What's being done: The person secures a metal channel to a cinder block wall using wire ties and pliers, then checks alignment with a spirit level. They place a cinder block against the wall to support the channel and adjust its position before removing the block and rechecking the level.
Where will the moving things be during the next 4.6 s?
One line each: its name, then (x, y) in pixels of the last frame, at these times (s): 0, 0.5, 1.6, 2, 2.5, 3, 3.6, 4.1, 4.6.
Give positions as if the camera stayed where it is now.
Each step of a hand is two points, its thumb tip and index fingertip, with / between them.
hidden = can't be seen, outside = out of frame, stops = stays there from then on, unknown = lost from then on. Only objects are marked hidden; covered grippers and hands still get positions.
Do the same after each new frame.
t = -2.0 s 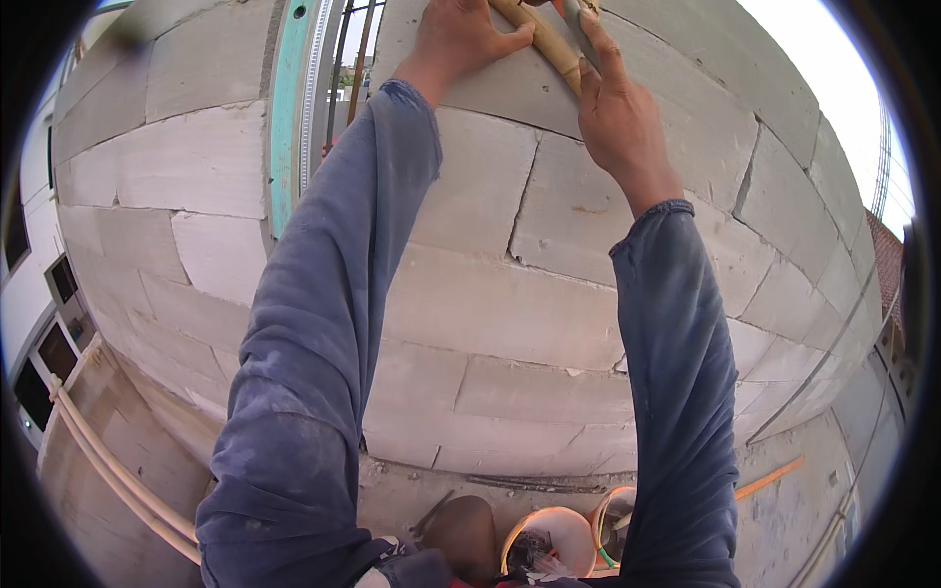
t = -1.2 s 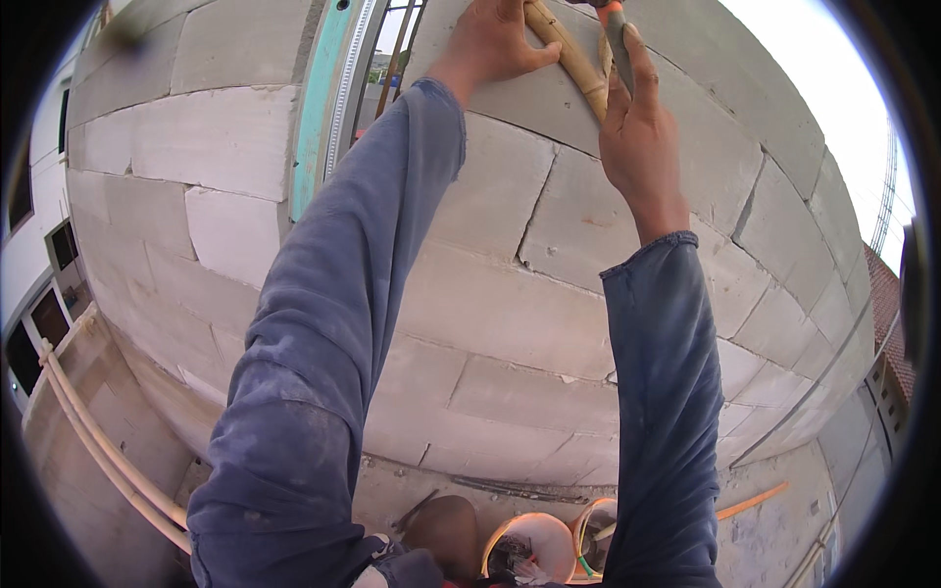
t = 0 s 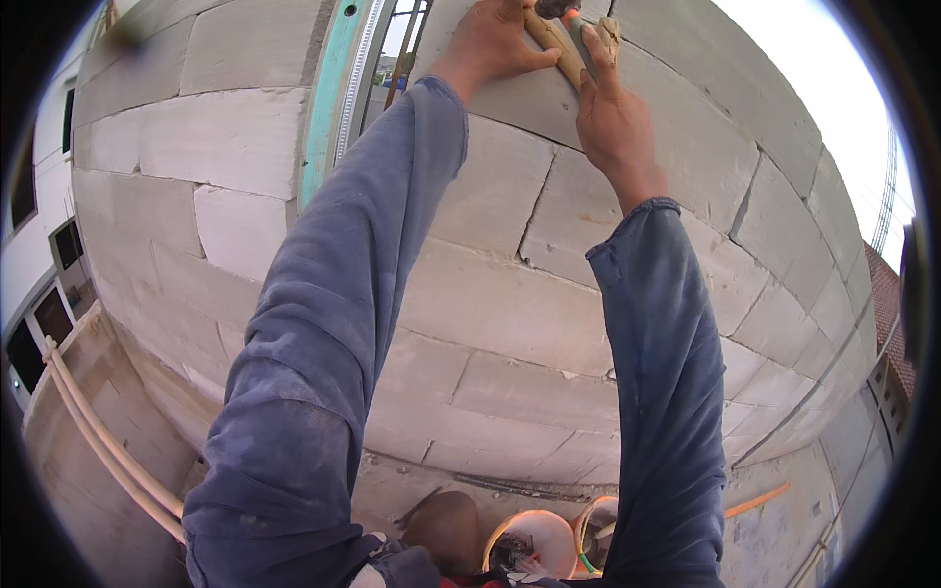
hammer with orange and black handle: (585, 50) (665, 124) outside outside stops
left hand: (555, 49)/outside (550, 54)/outside (473, 585)/(461, 565) outside outside outside outside outside outside
right hand: (586, 77)/(583, 28) (657, 165)/(666, 102) outside outside outside outside outside outside unknown

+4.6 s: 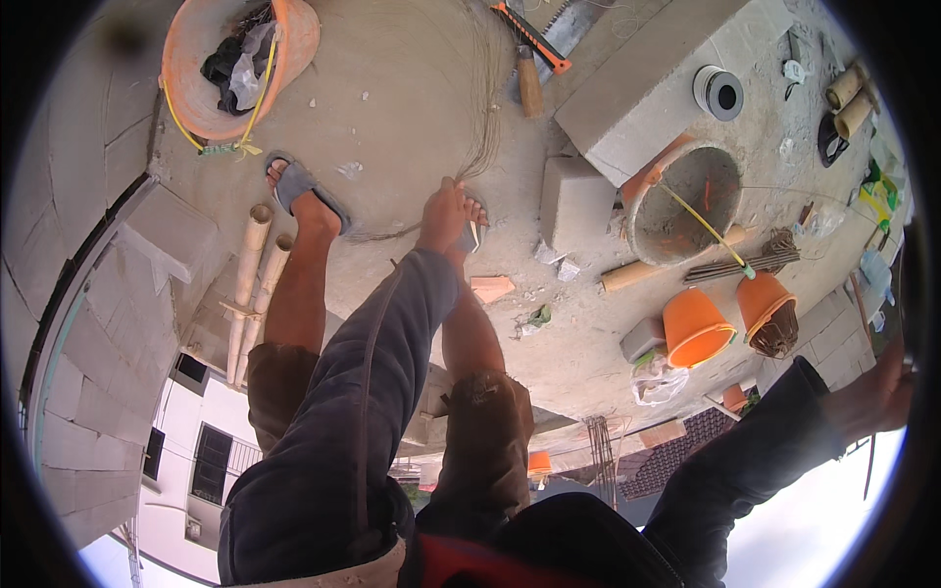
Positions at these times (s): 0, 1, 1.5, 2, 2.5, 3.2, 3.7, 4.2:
bundle of thin tie wires: (482, 147) (359, 107) stops
single strand of tie wire: (831, 265) (124, 528) (82, 476) hidden hidden hidden (72, 490) (58, 474)
left hand: (461, 189)/(454, 195) (72, 478)/(74, 487) unknown

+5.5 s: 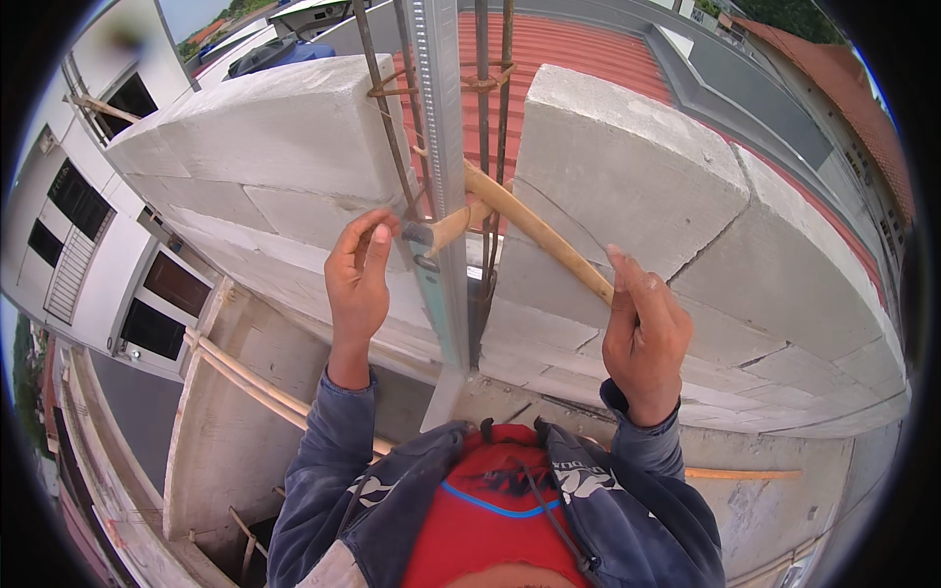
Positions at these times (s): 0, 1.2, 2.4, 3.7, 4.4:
single strand of tie wire: (551, 203) (526, 195) (511, 214) stops
left hand: (382, 232)/(385, 217) (459, 220)/(466, 210) (469, 214)/(472, 196) (529, 277)/(523, 259) (503, 255)/(518, 246)
right hand: (624, 288)/(615, 251) (533, 219)/(534, 187) (476, 251)/(482, 234) (490, 262)/(495, 256) (510, 248)/(509, 231)

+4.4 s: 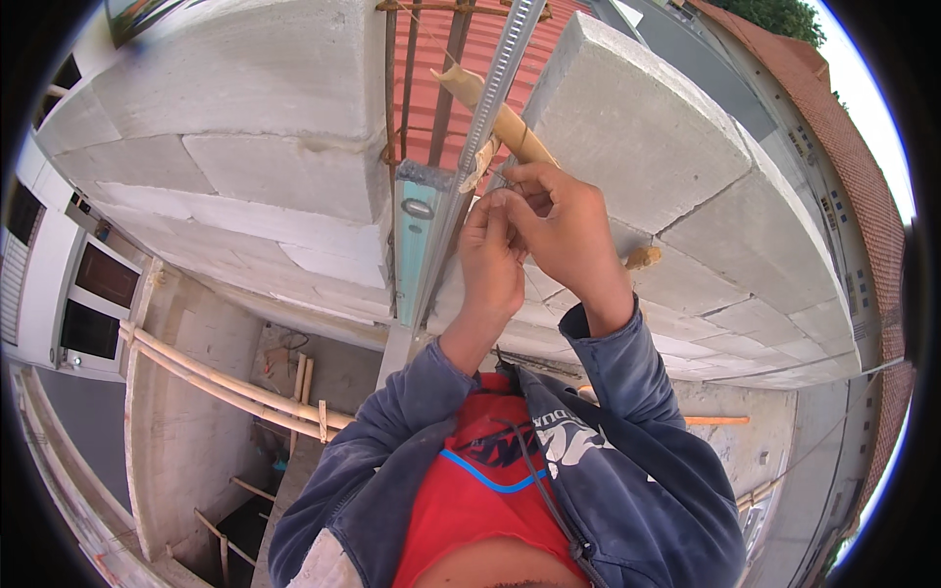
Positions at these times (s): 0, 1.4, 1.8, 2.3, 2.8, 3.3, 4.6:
single strand of tie wire: (515, 159) (511, 163) (520, 180) (516, 147) (516, 147) (538, 221) (538, 221)
left hand: (494, 202)/(509, 193) (488, 184)/(502, 181) (501, 196)/(519, 184) (552, 304)/(546, 250) (550, 354)/(557, 305) (493, 285)/(498, 278) (446, 512)/(428, 510)
right hand: (515, 192)/(511, 176) (546, 178)/(534, 157) (533, 184)/(535, 165) (511, 164)/(508, 165) (522, 163)/(498, 156) (569, 202)/(584, 181) (504, 408)/(505, 405)

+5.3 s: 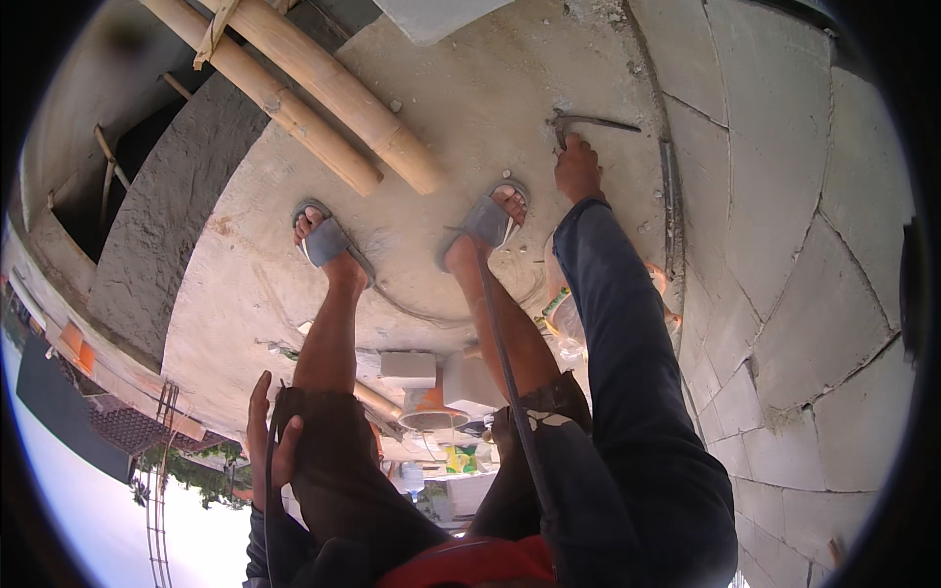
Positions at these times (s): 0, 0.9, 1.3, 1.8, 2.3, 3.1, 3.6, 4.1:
steel pincer pliers with black handles: (573, 126) outside hidden hidden hidden hidden hidden hidden
left hand: (298, 416)/(265, 375) outside/(556, 561) unknown
right hand: (562, 153)/(570, 141) outside unknown

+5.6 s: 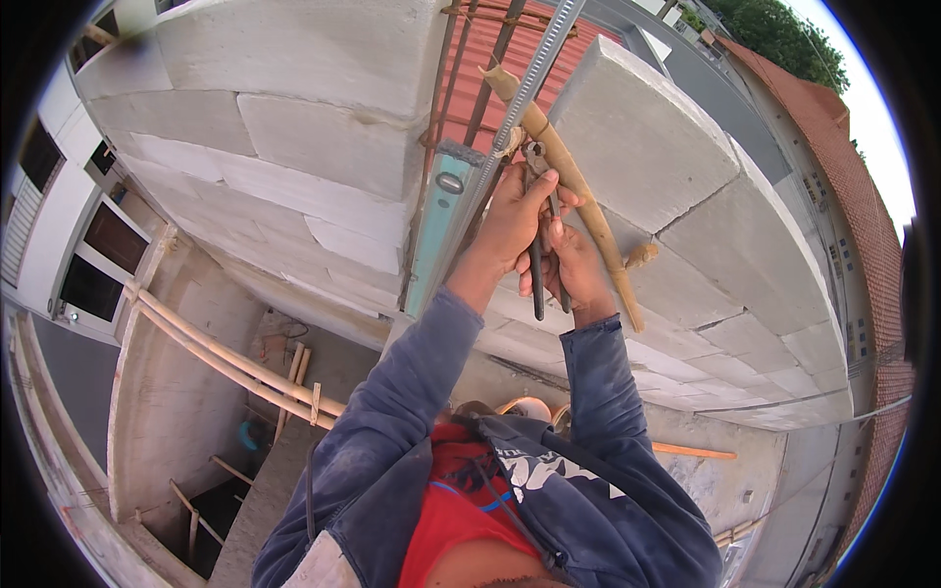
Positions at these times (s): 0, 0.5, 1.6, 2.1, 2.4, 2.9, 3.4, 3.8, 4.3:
steel pincer pliers with black handles: (544, 223) (547, 215) (537, 228) (540, 214) (547, 214) (513, 219) (528, 223) (530, 220) (538, 213)
single strand of tie wire: (537, 132) (532, 134) (527, 141) (525, 137) (526, 136) (511, 144) stops
left hand: (550, 174)/(552, 169) (557, 175)/(550, 183) (551, 182)/(551, 210) (564, 185)/(558, 212) (550, 170)/(557, 199) (540, 181)/(524, 214) (552, 179)/(540, 203) (553, 181)/(541, 197) (549, 173)/(545, 189)
right hand: (552, 224)/(536, 243) (544, 269)/(543, 269) (546, 282)/(526, 290) (542, 284)/(553, 264) (551, 288)/(541, 283) (499, 282)/(495, 265) (524, 298)/(534, 265) (537, 298)/(531, 258) (552, 260)/(533, 274)

